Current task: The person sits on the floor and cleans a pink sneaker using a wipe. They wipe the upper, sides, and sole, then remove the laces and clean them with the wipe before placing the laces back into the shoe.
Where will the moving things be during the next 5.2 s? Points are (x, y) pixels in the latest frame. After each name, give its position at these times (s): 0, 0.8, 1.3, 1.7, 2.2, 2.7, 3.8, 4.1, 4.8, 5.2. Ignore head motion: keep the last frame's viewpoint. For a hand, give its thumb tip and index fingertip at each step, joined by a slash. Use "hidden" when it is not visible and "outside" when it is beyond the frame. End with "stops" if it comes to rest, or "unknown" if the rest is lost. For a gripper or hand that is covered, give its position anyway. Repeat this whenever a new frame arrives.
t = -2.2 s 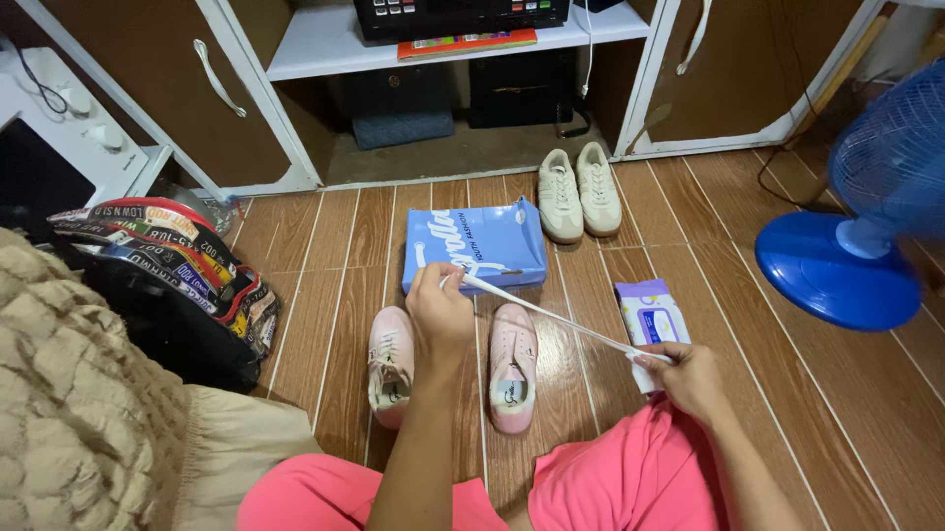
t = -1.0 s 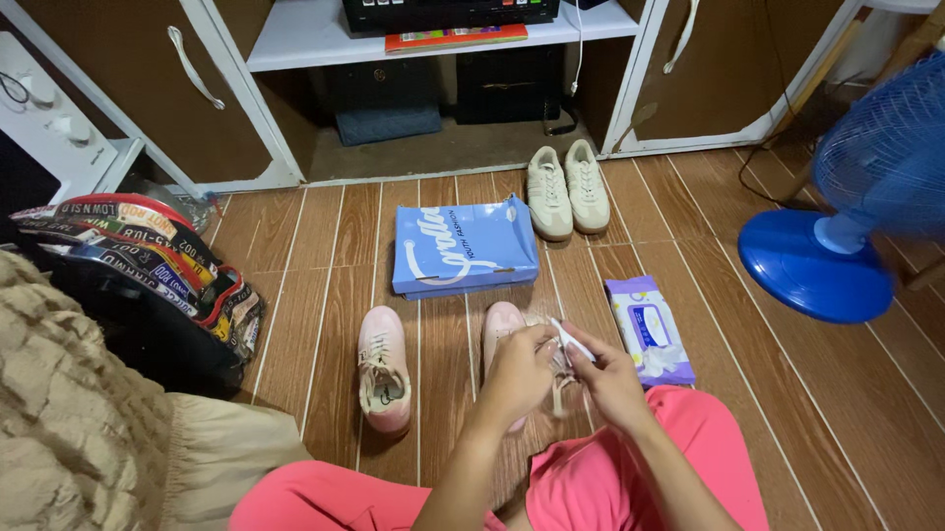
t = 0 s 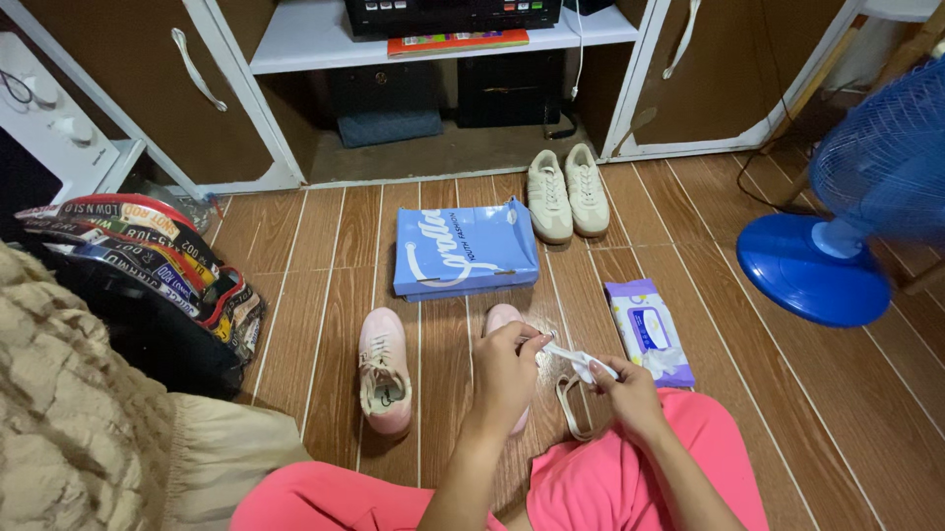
white shoelace: (567, 369) (546, 385) (523, 344) (523, 346) (521, 335) (504, 325) (525, 369) (525, 359) (530, 313) (532, 303)
white wet wipe: (594, 369) (539, 353) (529, 351) (540, 358) (574, 356) (590, 349) (514, 321) (514, 329) (578, 329) (600, 327)
left hand: (545, 336)/(539, 336) (523, 344)/(531, 321) (517, 328)/(518, 314) (493, 316)/(494, 309) (438, 300)/(436, 296) (404, 298)/(401, 288) (499, 304)/(501, 301) (482, 301)/(485, 299) (455, 278)/(454, 277) (448, 271)/(447, 268)
right hand: (593, 365)/(587, 361) (543, 349)/(526, 348) (536, 353)/(528, 350) (549, 360)/(541, 355) (583, 360)/(572, 358) (612, 362)/(593, 346) (521, 324)/(506, 316) (521, 333)/(514, 329) (584, 330)/(579, 328) (603, 327)/(598, 326)

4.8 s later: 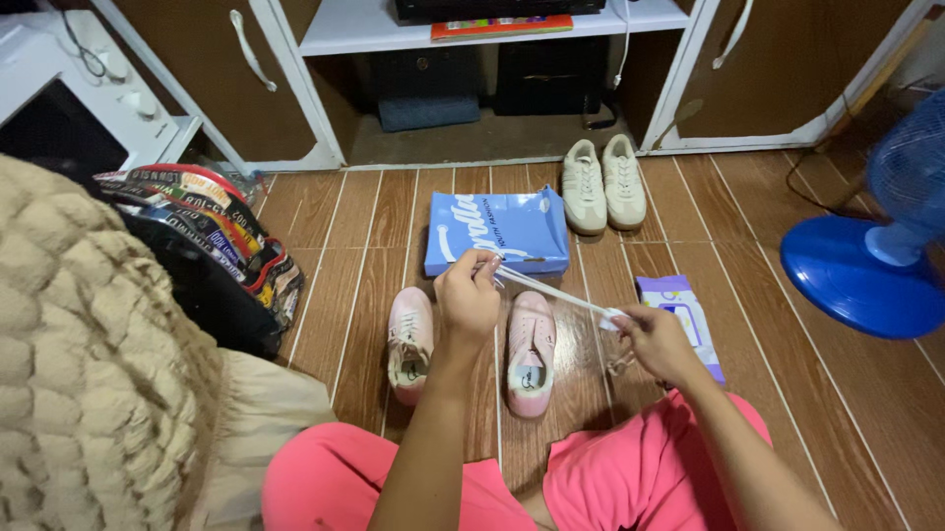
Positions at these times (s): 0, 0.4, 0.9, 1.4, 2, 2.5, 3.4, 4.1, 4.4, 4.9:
white shoelace: (564, 298) (566, 289) (559, 320) (560, 368) (564, 352) (576, 311) (550, 288) (549, 310) (574, 304) (570, 305)
white wet wipe: (611, 319) (632, 319) (664, 337) (601, 283) (569, 307) (608, 329) (655, 331) (652, 322) (603, 317) (618, 316)
left hand: (492, 257)/(492, 256) (486, 250)/(485, 247) (453, 241)/(455, 238) (548, 268)/(553, 263) (543, 268)/(544, 265) (505, 261)/(504, 251) (437, 245)/(436, 234) (466, 265)/(472, 266) (563, 297)/(552, 285) (531, 284)/(529, 297)
right hand: (618, 319)/(612, 318) (637, 318)/(631, 318) (668, 323)/(666, 319) (622, 284)/(603, 272) (575, 306)/(559, 316) (610, 329)/(605, 341) (657, 332)/(657, 328) (654, 321)/(649, 332) (601, 316)/(603, 334) (619, 319)/(620, 331)

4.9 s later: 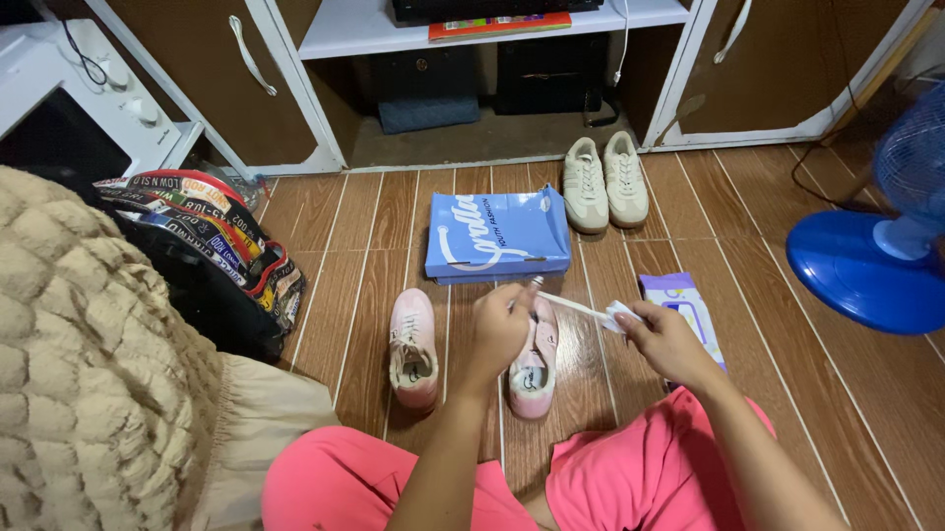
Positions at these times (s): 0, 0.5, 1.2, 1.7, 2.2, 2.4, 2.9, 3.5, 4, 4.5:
white shoelace: (570, 305) (536, 295) (584, 352) (584, 350) (588, 350) (589, 352) (599, 351) (588, 331) stops
white wet wipe: (617, 316) (672, 322) (647, 326) (648, 347) (639, 348) stops
left hand: (530, 285)/(528, 298) (533, 298)/(539, 310) (601, 350)/(594, 335) (591, 355)/(600, 346) (594, 352)/(599, 358) (592, 357)/(599, 349) (593, 356)/(592, 359) (530, 339)/(525, 350) (503, 338)/(492, 354) (496, 330)/(486, 349)
right hand: (620, 319)/(621, 331) (668, 320)/(662, 317) (654, 322)/(660, 323) (649, 344)/(663, 339) (615, 337)/(601, 324) (594, 355)/(580, 351) (613, 350)/(605, 355) (655, 322)/(646, 330) (687, 320)/(677, 333) (695, 320)/(681, 337)

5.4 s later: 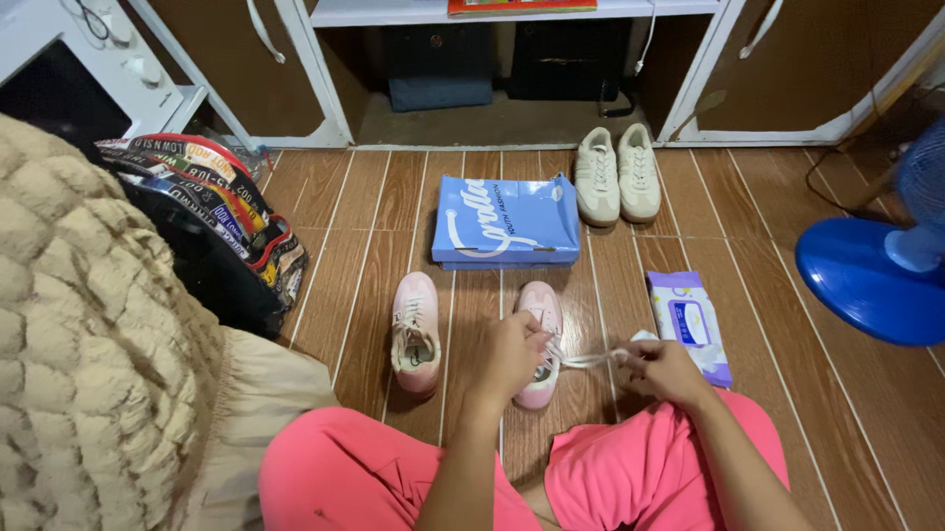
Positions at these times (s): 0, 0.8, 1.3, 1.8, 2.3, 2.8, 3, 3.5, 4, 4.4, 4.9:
white shoelace: (582, 360) (596, 378) (587, 382) (561, 339) (578, 364) (589, 367) (590, 370) (585, 374) (579, 373) stops
left hand: (551, 334)/(545, 336) (583, 365)/(585, 351) (571, 355)/(568, 347) (502, 307)/(500, 306) (570, 347)/(576, 343) (559, 332)/(557, 328) (532, 331)/(539, 315) (538, 319)/(535, 309) stops
right hand: (625, 358)/(619, 360) (596, 366)/(582, 353) (596, 369)/(586, 372) (618, 365)/(611, 363) (577, 360)/(564, 345) (588, 338)/(582, 341) (588, 316)/(582, 321) (563, 306)/(568, 313) (556, 303)/(562, 304) (554, 299)/(558, 298) (548, 299)/(552, 298)

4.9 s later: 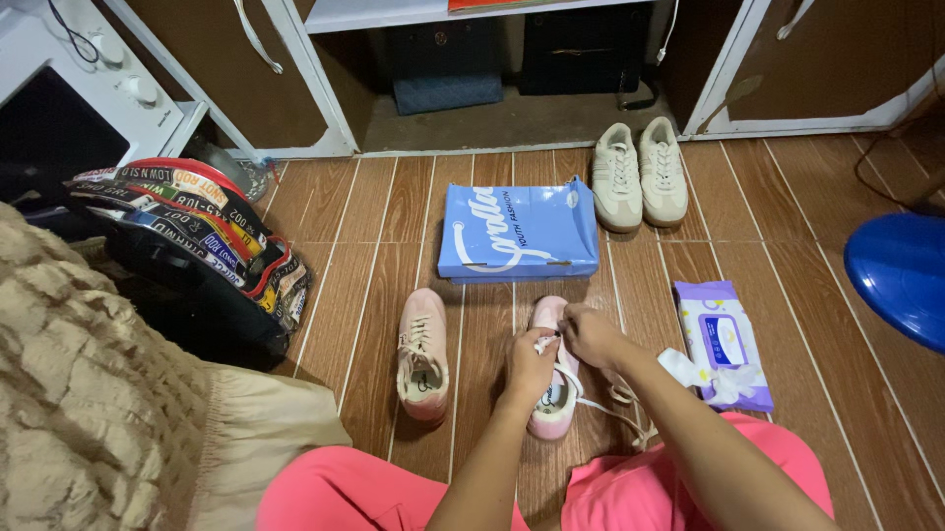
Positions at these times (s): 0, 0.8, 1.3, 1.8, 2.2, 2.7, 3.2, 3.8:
white shoelace: (598, 406) (600, 408) (600, 408) (600, 407) (588, 399) (569, 360) stops
left hand: (556, 343)/(550, 334) (557, 345)/(551, 334) (559, 345)/(555, 337) (560, 341)/(557, 339) (556, 341)/(556, 340) (555, 342)/(555, 340) (551, 339)/(552, 342) (554, 360)/(546, 360)
right hand: (564, 325)/(569, 323) (568, 316)/(577, 332) (567, 326)/(574, 341) (571, 320)/(572, 340) (580, 347)/(593, 340) (566, 376)/(575, 345) (561, 374)/(572, 345) (561, 376)/(563, 337)

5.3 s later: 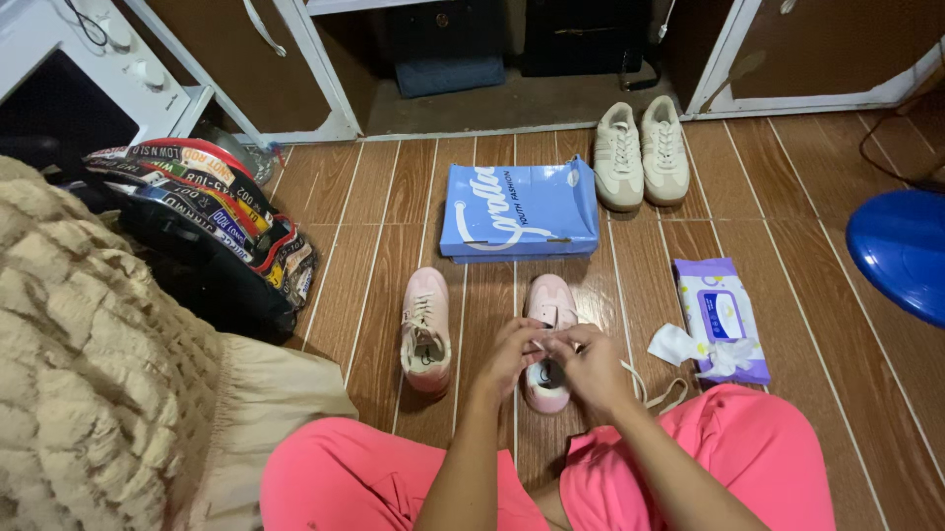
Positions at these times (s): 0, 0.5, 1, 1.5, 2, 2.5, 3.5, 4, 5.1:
white shoelace: (546, 350) (576, 389) (564, 394) (567, 390) (567, 387) (566, 386) (578, 353) (570, 354) (541, 388)
left hand: (537, 329)/(540, 325) (566, 369)/(559, 362) (557, 374)/(540, 345) (538, 363)/(547, 346) (538, 366)/(554, 354) (536, 356)/(547, 359) (546, 357)/(534, 346) (543, 361)/(532, 338) (546, 356)/(536, 336)
right hand: (554, 343)/(552, 339) (565, 334)/(562, 327) (549, 357)/(546, 354) (569, 363)/(549, 352) (587, 343)/(573, 334) (557, 345)/(571, 369) (523, 424)/(538, 435) (546, 384)/(551, 379) (572, 423)/(590, 419)

